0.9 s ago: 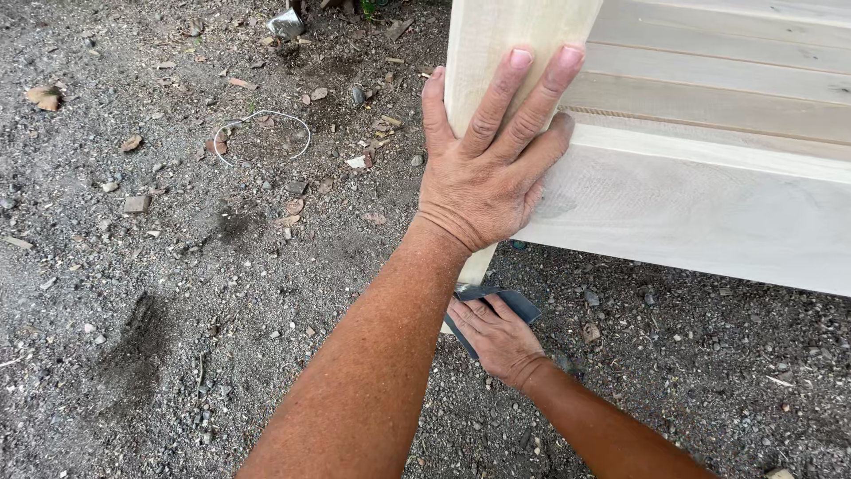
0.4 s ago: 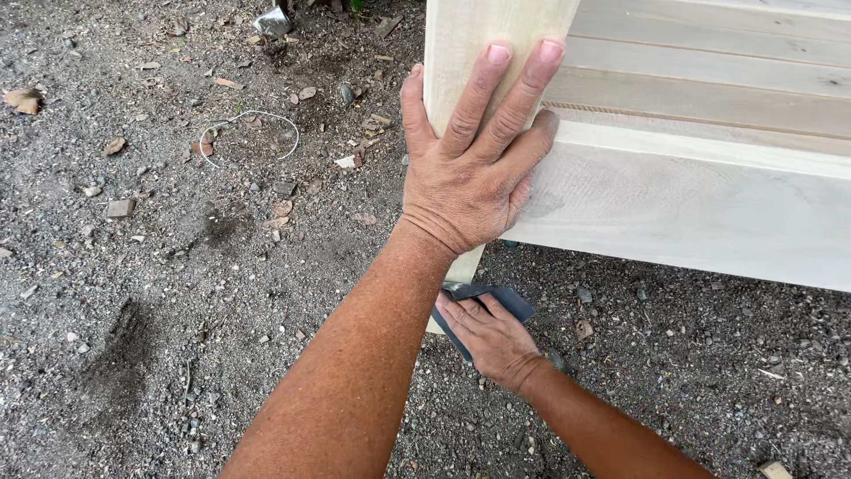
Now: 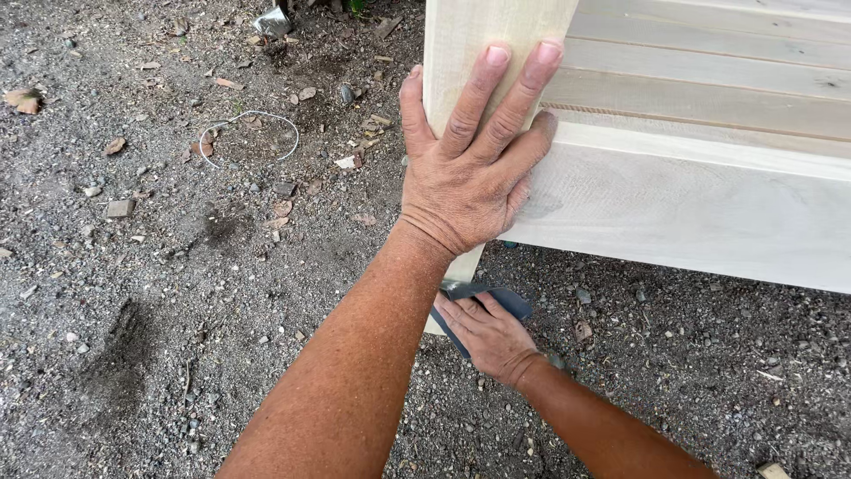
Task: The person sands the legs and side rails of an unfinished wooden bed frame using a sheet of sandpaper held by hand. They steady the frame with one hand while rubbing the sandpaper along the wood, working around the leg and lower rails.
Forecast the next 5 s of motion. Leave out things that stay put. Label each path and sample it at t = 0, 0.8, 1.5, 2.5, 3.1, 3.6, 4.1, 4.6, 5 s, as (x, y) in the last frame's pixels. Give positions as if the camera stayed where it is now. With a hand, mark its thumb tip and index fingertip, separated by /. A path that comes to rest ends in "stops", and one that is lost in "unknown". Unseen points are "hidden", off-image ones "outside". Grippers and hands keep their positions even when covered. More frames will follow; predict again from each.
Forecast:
dark gray sandpaper sheet: (483, 311) (492, 291) (471, 336) (498, 349) (474, 287) (486, 312) (752, 202) (581, 244) (598, 265)
left hand: (519, 173)/(535, 134) (521, 158)/(536, 128) (525, 165)/(539, 128) (529, 167)/(541, 126) (522, 161)/(532, 128) (517, 184)/(529, 135) (609, 121)/(649, 77) (606, 63)/(627, 51) (586, 73)/(605, 44)
right hand: (459, 330)/(435, 297) (473, 317)/(450, 286) (452, 354)/(435, 327) (489, 373)/(468, 333) (495, 264)/(469, 251) (521, 265)/(486, 256) (628, 225)/(686, 176) (570, 281)/(540, 236) (574, 308)/(546, 255)

